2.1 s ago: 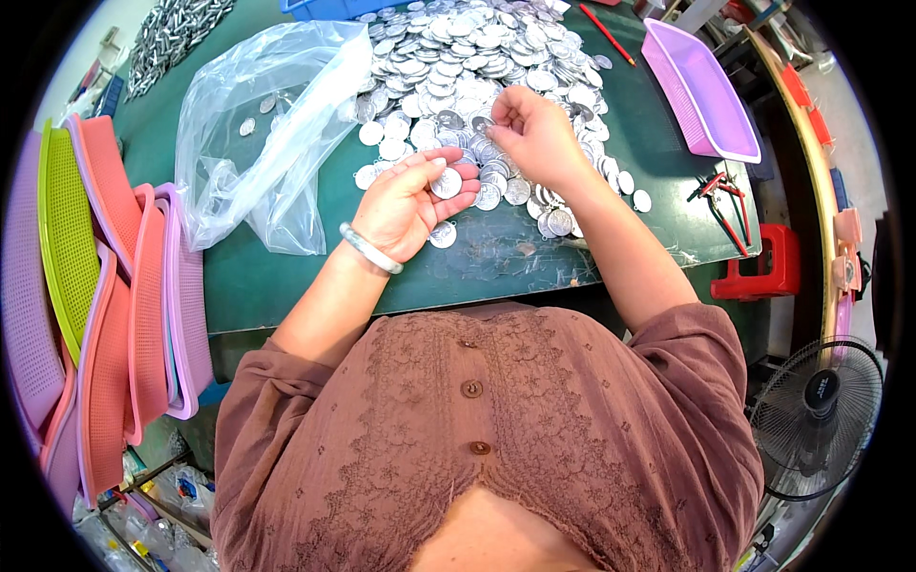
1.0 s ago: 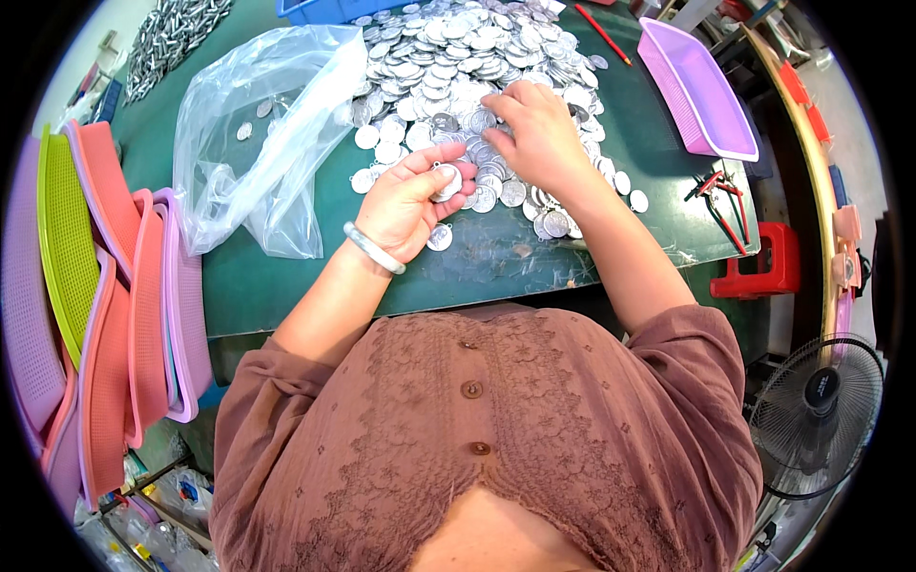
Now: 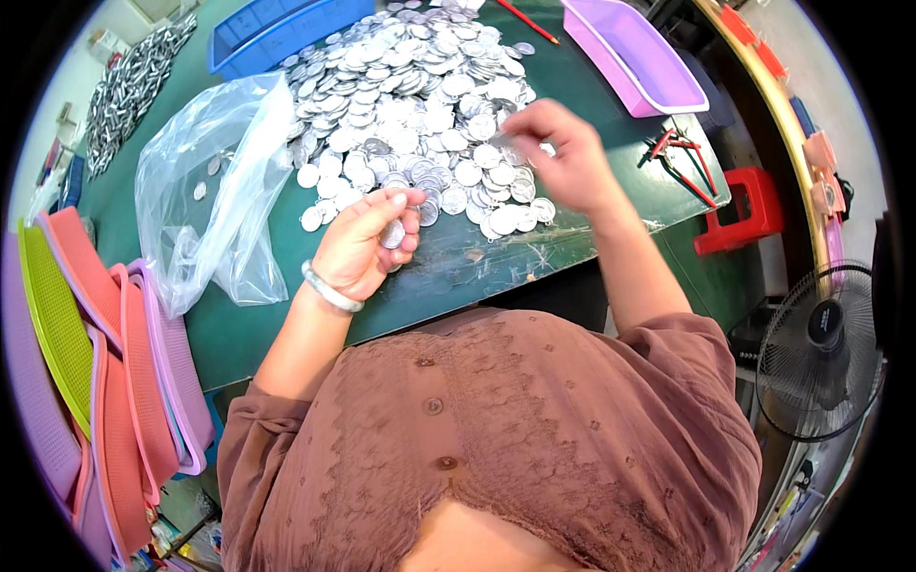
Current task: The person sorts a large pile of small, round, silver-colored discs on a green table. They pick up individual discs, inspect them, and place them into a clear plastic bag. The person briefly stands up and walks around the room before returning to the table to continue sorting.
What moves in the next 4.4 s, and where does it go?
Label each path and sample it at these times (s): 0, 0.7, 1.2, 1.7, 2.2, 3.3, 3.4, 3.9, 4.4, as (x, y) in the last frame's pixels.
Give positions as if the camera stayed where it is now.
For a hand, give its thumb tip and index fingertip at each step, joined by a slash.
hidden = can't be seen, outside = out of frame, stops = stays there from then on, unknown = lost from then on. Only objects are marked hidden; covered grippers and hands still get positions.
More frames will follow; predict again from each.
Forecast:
small stack of silver discs: (391, 233) (410, 237) (469, 221) (484, 213) (492, 212) (439, 203) (438, 206) (451, 211) (454, 202)
silver disc: hidden (584, 174) (550, 178) (507, 198) (504, 207) hidden hidden hidden hidden
silver disc: hidden hidden hidden hidden (585, 177) (464, 201) (465, 205) hidden hidden
left hand: (397, 198)/(419, 200) (418, 204)/(436, 206) (485, 191)/(500, 193) (486, 181)/(510, 181) (515, 217)/(514, 180) (473, 215)/(469, 172) (471, 218)/(468, 172) (481, 228)/(482, 179) (475, 213)/(470, 189)
right hand: (520, 141)/(512, 132) (572, 173)/(575, 157) (551, 177)/(546, 168) (578, 176)/(574, 164) (592, 186)/(594, 170) (509, 220)/(496, 211) (507, 215)/(494, 205) (486, 209)/(483, 205) (555, 177)/(552, 177)

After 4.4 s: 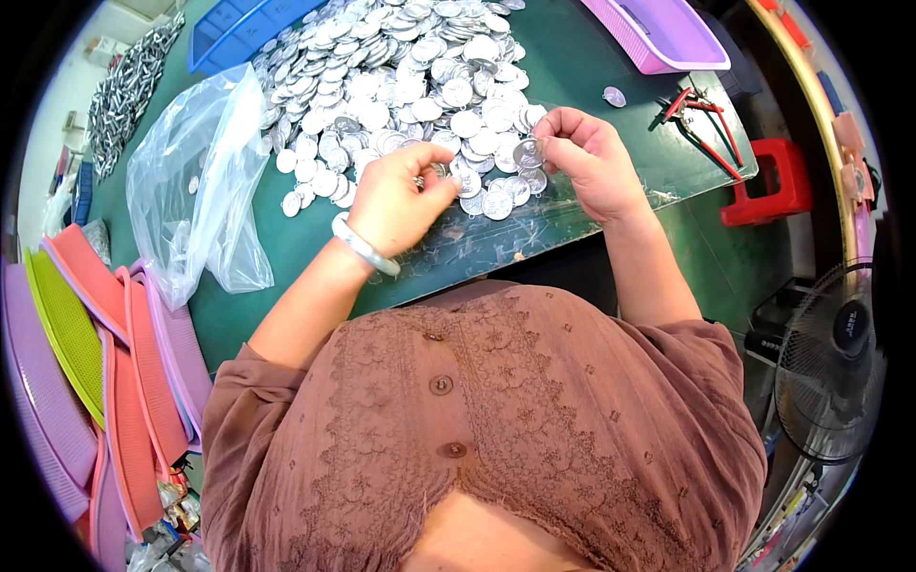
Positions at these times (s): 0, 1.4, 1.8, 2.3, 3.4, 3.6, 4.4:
clear plastic bag: (199, 183) (192, 199) (220, 196) (231, 195) (245, 196) stops
left hand: (453, 187)/(449, 161) (184, 205)/(181, 189) (214, 232)/(214, 226) (236, 249)/(237, 251) (247, 249)/(245, 249) (235, 238)/(232, 227) (247, 235)/(243, 221)
right hand: (541, 143)/(538, 142) (207, 131)/(201, 134) (247, 168)/(252, 164) (254, 170)/(252, 167) (254, 212)/(253, 194) (251, 208)/(251, 199) (225, 137)/(223, 140)

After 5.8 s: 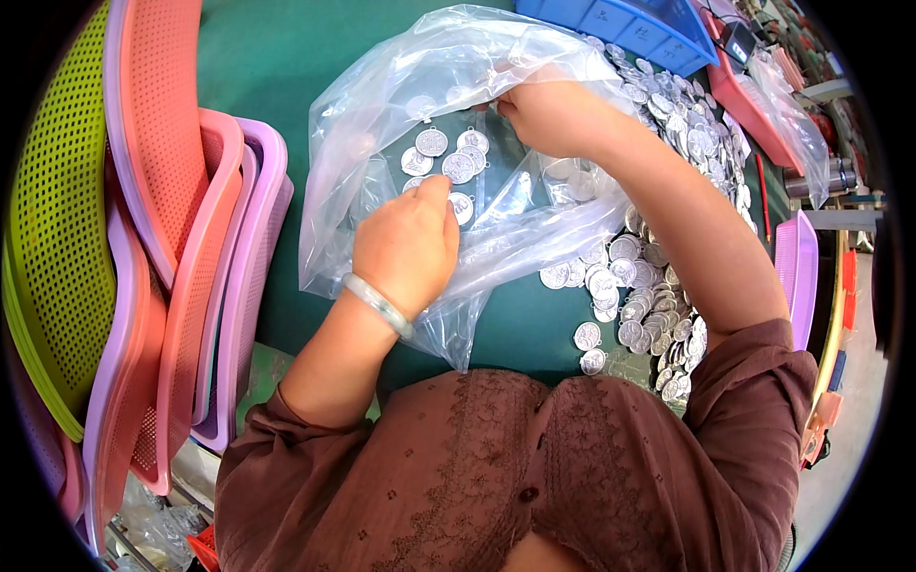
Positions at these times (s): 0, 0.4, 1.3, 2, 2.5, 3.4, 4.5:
clear plastic bag: (458, 169) (458, 168) (455, 170) (456, 168) (456, 167) (452, 167) (451, 147)
left hand: (445, 209)/(443, 189) (448, 210)/(438, 202) (448, 244)/(449, 237) (448, 245)/(446, 240) (450, 255)/(452, 238) (449, 259)/(450, 245) (502, 215)/(502, 206)
right hand: (510, 112)/(485, 102) (503, 145)/(474, 120) (501, 166)/(494, 147) (511, 121)/(488, 115) (480, 182)/(462, 163) (499, 145)/(470, 137) (528, 212)/(516, 190)

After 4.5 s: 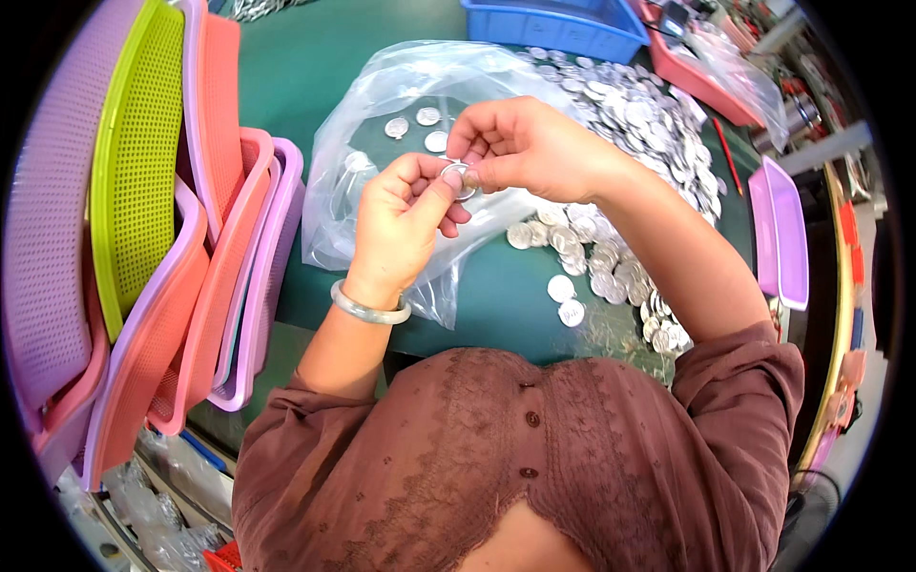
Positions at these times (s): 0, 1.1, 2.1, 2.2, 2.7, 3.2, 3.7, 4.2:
silver disc: (459, 180) (677, 309) (663, 277) (662, 275) (467, 104) hidden hidden hidden
left hand: (454, 178)/(456, 174) (678, 306)/(673, 300) (660, 274)/(661, 269) (658, 272)/(659, 266) (470, 107)/(466, 100) (591, 223)/(592, 211) (640, 294)/(640, 284) (646, 263)/(657, 265)
right hand: (470, 170)/(462, 159) (688, 326)/(697, 313) (677, 312)/(680, 303) (678, 312)/(680, 303) (695, 316)/(696, 322) (691, 303)/(697, 293) (668, 275)/(676, 265) (669, 294)/(664, 285)

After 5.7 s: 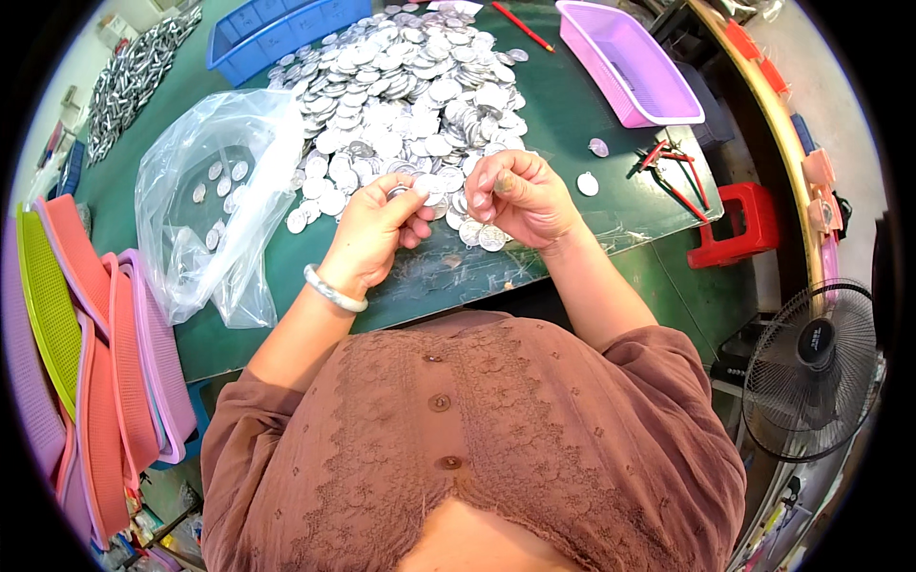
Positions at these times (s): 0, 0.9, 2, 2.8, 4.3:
right hand: (505, 178)/(487, 185) (524, 214)/(500, 206) (498, 212)/(500, 204) (497, 197)/(506, 184) (517, 174)/(532, 173)

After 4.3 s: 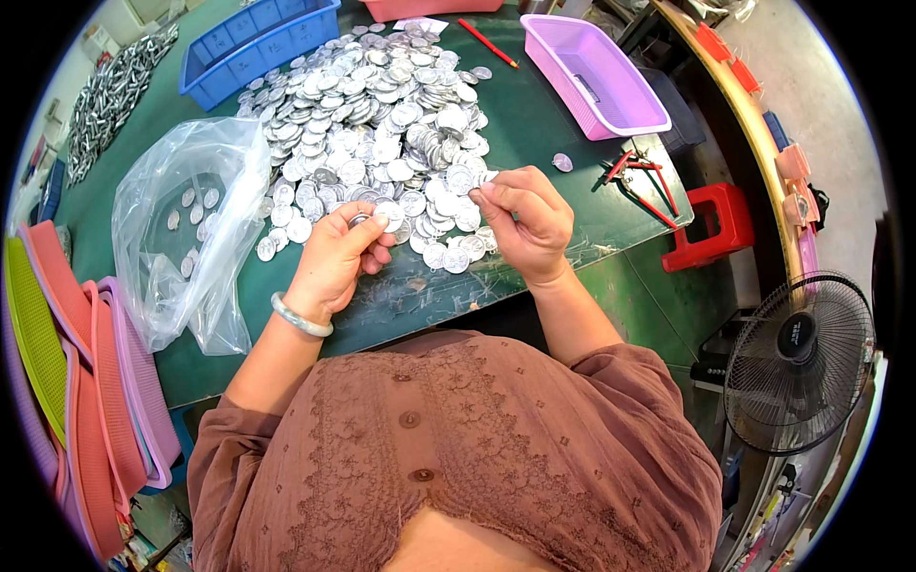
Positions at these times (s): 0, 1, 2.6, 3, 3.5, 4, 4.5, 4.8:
handful of silver discs: hidden (361, 220) (358, 240) (356, 235) (349, 243) (355, 244) (344, 252) (347, 258)
silver disc: hidden (388, 215) (376, 231) (367, 240) hidden hidden hidden hidden
silver disc: hidden hidden hidden hidden (373, 218) (361, 224) (342, 235) hidden
right hand: (477, 196)/(491, 195) (487, 186)/(490, 182) (404, 235)/(394, 219) (409, 180)/(405, 169) (395, 224)/(389, 207) (387, 231)/(382, 221) (400, 158)/(393, 137) (400, 160)/(397, 148)

